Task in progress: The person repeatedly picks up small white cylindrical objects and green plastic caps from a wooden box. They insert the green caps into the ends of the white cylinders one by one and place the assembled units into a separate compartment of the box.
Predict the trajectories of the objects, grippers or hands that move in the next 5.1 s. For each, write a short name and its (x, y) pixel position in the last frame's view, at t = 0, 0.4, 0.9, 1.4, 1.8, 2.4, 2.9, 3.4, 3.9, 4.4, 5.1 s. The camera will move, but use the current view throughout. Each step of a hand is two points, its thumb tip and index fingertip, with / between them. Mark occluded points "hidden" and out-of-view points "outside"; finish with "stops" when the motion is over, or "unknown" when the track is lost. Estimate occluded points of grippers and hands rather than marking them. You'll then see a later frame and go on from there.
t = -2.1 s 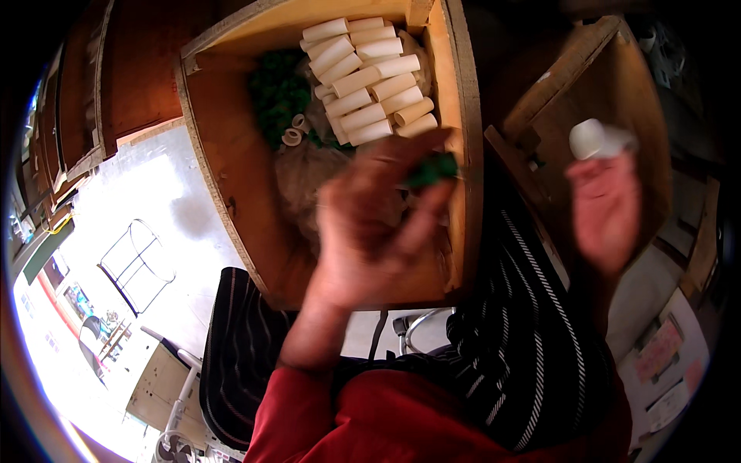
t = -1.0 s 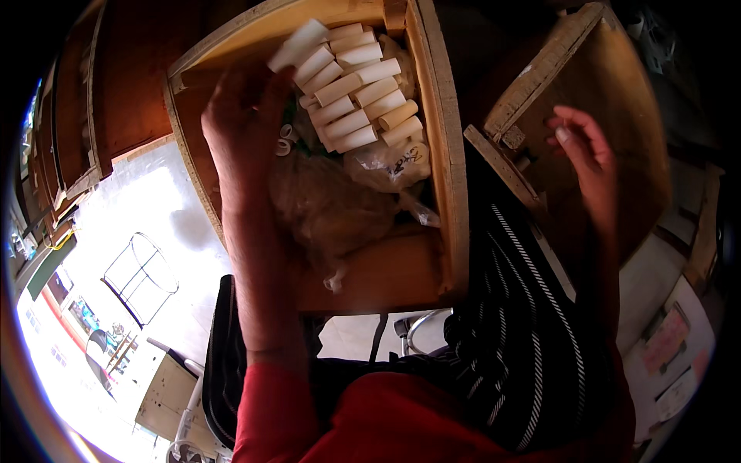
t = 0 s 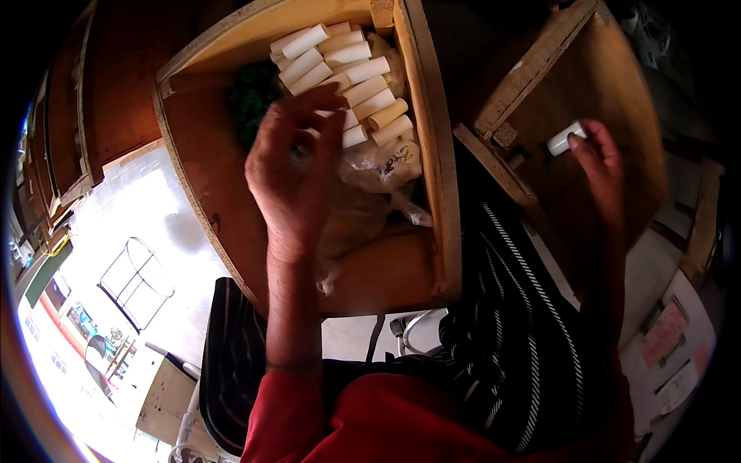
white tube: (566, 139) (507, 170) (563, 130) (452, 155) (316, 59) (327, 74) stops
white tube: hidden hidden hidden hidden hidden hidden (539, 149) (573, 133) (476, 163) (320, 66) (312, 63)
green plastic cap: (543, 152) (462, 193) hidden hidden hidden hidden hidden hidden hidden hidden hidden
green plastic cap: hidden hidden hidden hidden hidden hidden (493, 168) (402, 171) (325, 130) (277, 107) hidden
left hand: (341, 117)/(335, 97) (496, 221)/(486, 152) (239, 142)/(209, 107) (433, 181)/(419, 140) (310, 76)/(299, 57) (321, 107)/(315, 84) (490, 221)/(468, 144) (414, 195)/(381, 157) (449, 206)/(426, 144) (316, 88)/(299, 70) (296, 90)/(287, 69)
right hand: (577, 138)/(573, 121) (523, 181)/(518, 137) (585, 136)/(571, 108) (492, 179)/(488, 127) (536, 155)/(531, 144) (542, 158)/(546, 147) (540, 169)/(530, 121) (584, 149)/(564, 116) (484, 172)/(476, 133) (571, 121)/(554, 100) (500, 149)/(501, 139)

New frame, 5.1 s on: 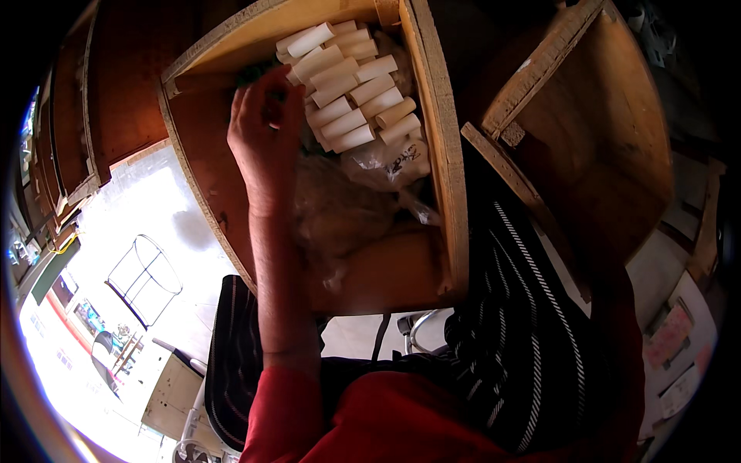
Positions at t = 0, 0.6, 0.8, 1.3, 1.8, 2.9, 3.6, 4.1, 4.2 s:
white tube: hidden (552, 151) (504, 166) (515, 185) (527, 187) (363, 84) (304, 49) stops
green plastic cap: hidden (509, 172) (458, 188) (465, 211) (477, 215) hidden hidden hidden hidden
left hand: (300, 91)/(291, 71) (500, 222)/(457, 124) (485, 214)/(463, 156) (488, 234)/(469, 181) (490, 234)/(478, 187) (345, 109)/(337, 80) (299, 66)/(287, 45) (381, 136)/(372, 99) (429, 167)/(410, 109)
right hand: (506, 147)/(507, 137) (556, 167)/(540, 127) (512, 179)/(500, 140) (531, 197)/(508, 154) (552, 192)/(521, 156) (568, 140)/(557, 108) (525, 176)/(526, 159) (588, 138)/(585, 113) (584, 150)/(580, 118)

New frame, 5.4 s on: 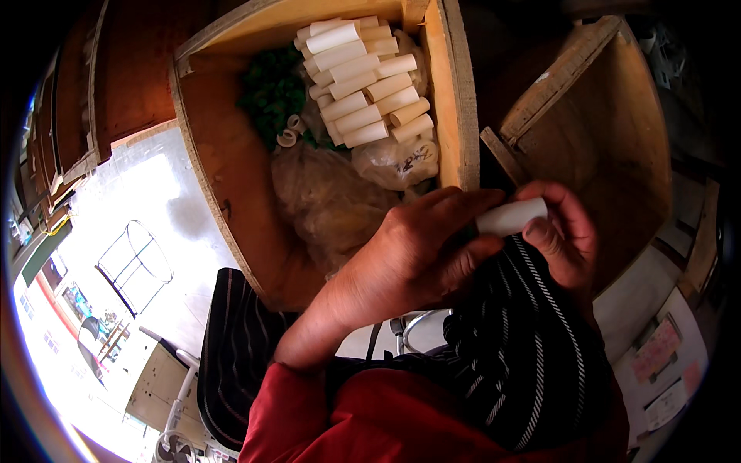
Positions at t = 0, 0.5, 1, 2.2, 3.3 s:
white tube: (512, 218) (519, 219) (532, 220) (524, 214) (375, 119)
left hand: (495, 255)/(500, 189) (505, 250)/(507, 177) (514, 251)/(519, 181) (489, 191)/(505, 182) (373, 141)/(370, 110)
right hand: (531, 225)/(522, 189) (526, 227)/(514, 200) (540, 222)/(527, 199) (529, 226)/(527, 190) (486, 189)/(483, 141)

